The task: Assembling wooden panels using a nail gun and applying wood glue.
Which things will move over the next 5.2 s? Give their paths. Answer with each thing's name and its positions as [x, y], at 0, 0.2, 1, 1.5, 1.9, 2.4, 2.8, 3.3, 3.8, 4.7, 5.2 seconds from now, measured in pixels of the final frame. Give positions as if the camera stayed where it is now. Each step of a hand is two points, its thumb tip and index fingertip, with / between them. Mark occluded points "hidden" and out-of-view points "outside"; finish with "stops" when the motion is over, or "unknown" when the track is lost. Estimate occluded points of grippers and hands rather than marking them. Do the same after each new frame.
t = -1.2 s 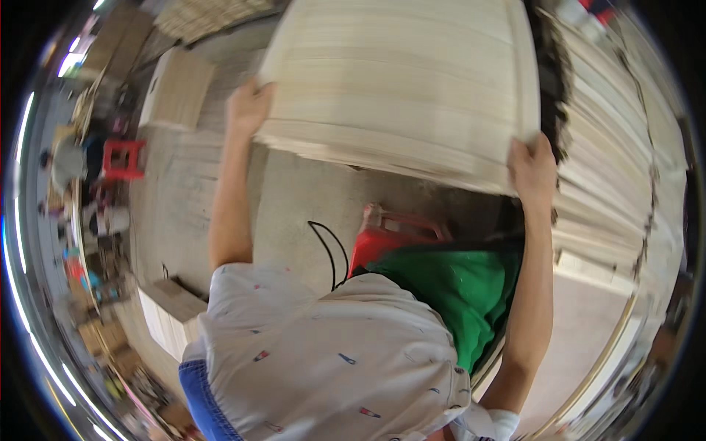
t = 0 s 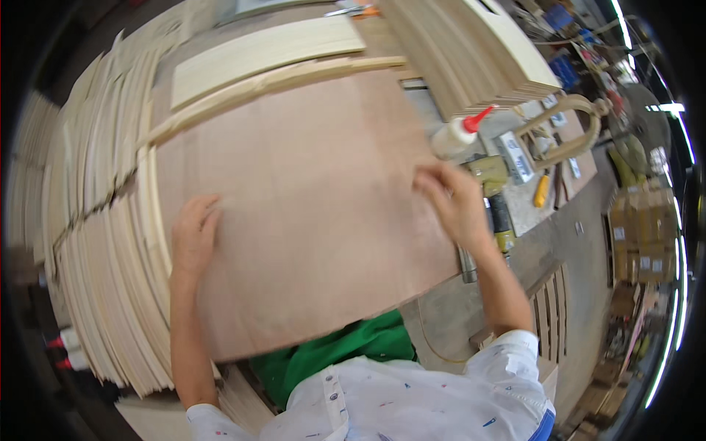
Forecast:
wooden board with rectangular slot: [510, 39] [504, 25] outside [239, 141] [241, 134] [247, 134] [254, 134] stops
plain pale wooden board: [265, 55] [265, 55] [265, 55] [265, 55] [265, 55] [265, 55] [265, 55] [268, 53] [254, 154] [286, 260] [296, 286]
left hand: [221, 217]/[221, 204] [238, 190]/[238, 175] [260, 180]/[258, 171] [232, 208]/[227, 191] [218, 180]/[215, 171] [206, 176]/[204, 168] [178, 123]/[172, 114] [187, 82]/[172, 80] [158, 215]/[149, 202] [207, 313]/[187, 299] [228, 342]/[210, 328]
right hand: [424, 170]/[425, 170] [473, 12]/[481, 4] outside [294, 152]/[279, 130] [292, 146]/[277, 126] [280, 149]/[268, 129] [340, 44]/[349, 36] [363, 34]/[368, 36] [409, 118]/[415, 102] [436, 215]/[441, 199] [443, 249]/[445, 234]

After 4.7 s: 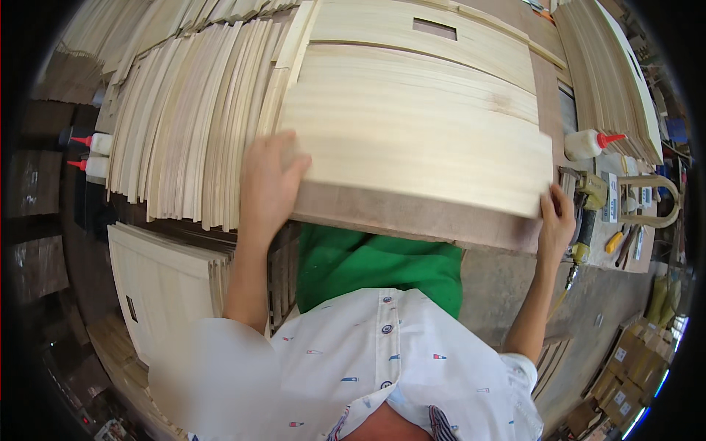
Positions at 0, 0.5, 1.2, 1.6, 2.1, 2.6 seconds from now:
plain pale wooden board: [419, 149] [407, 181] [405, 183] [407, 184] [409, 179] [432, 182]
left hand: [302, 157]/[288, 134] [302, 200]/[290, 177] [367, 222]/[365, 174] [367, 221]/[362, 172] [359, 223]/[357, 176] [353, 219]/[348, 171]
right hand: [546, 195]/[553, 185] [534, 229]/[540, 218] [531, 213]/[540, 201] [538, 168]/[542, 157] [525, 175]/[535, 161] [526, 192]/[536, 180]

